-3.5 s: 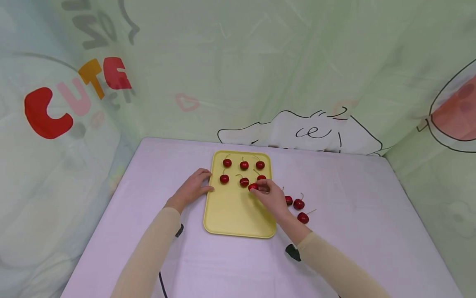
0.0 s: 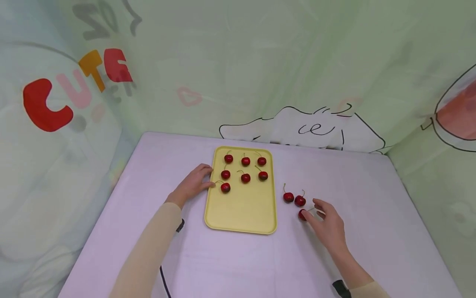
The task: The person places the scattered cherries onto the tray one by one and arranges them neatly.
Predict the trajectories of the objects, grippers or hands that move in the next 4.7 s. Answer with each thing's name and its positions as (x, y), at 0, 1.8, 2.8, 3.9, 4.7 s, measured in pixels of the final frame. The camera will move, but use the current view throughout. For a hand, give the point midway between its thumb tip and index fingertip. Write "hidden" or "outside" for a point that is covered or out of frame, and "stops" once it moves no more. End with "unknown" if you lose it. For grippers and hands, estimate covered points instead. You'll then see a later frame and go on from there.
red cherry with stem: (303, 214) (294, 198) (261, 188) (244, 192) (245, 191)
right hand: (319, 205) (304, 197) (271, 188) (255, 192) (256, 191)

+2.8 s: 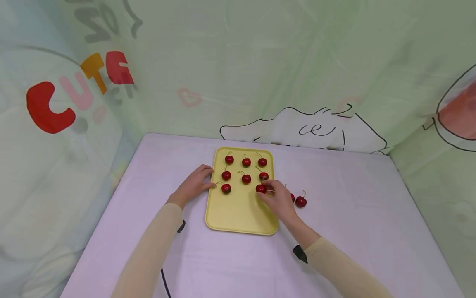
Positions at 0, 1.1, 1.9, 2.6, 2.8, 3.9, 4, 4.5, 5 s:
red cherry with stem: (261, 189) (245, 192) stops
red cherry with stem: (300, 201) (300, 201) (300, 201) (300, 201) (300, 201) (300, 201) (301, 201) (302, 199) (295, 191)
right hand: (271, 189) (255, 193) (256, 192) (277, 189) (289, 189) (312, 198) (312, 199) (313, 197) (306, 190)

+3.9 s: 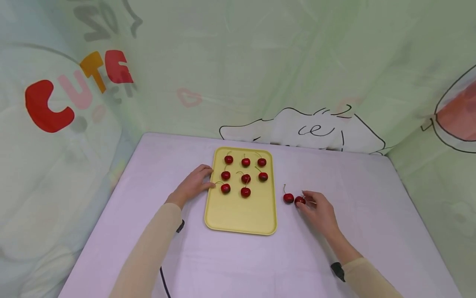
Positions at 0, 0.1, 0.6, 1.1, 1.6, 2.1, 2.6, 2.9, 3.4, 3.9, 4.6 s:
red cherry with stem: (300, 201) (300, 201) (301, 200) (294, 191) (280, 189) (266, 191) (263, 193) stops
right hand: (311, 198) (311, 199) (312, 198) (305, 190) (291, 189) (277, 190) (273, 193) (273, 193) (273, 194) (277, 192) (302, 191)

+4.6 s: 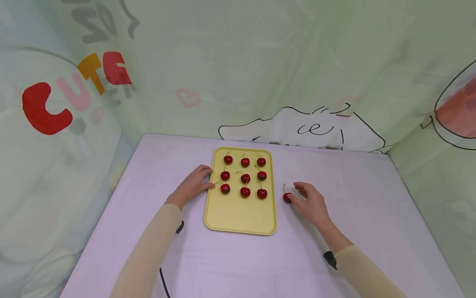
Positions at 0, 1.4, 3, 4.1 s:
right hand: (302, 190) (300, 192) (293, 192) unknown

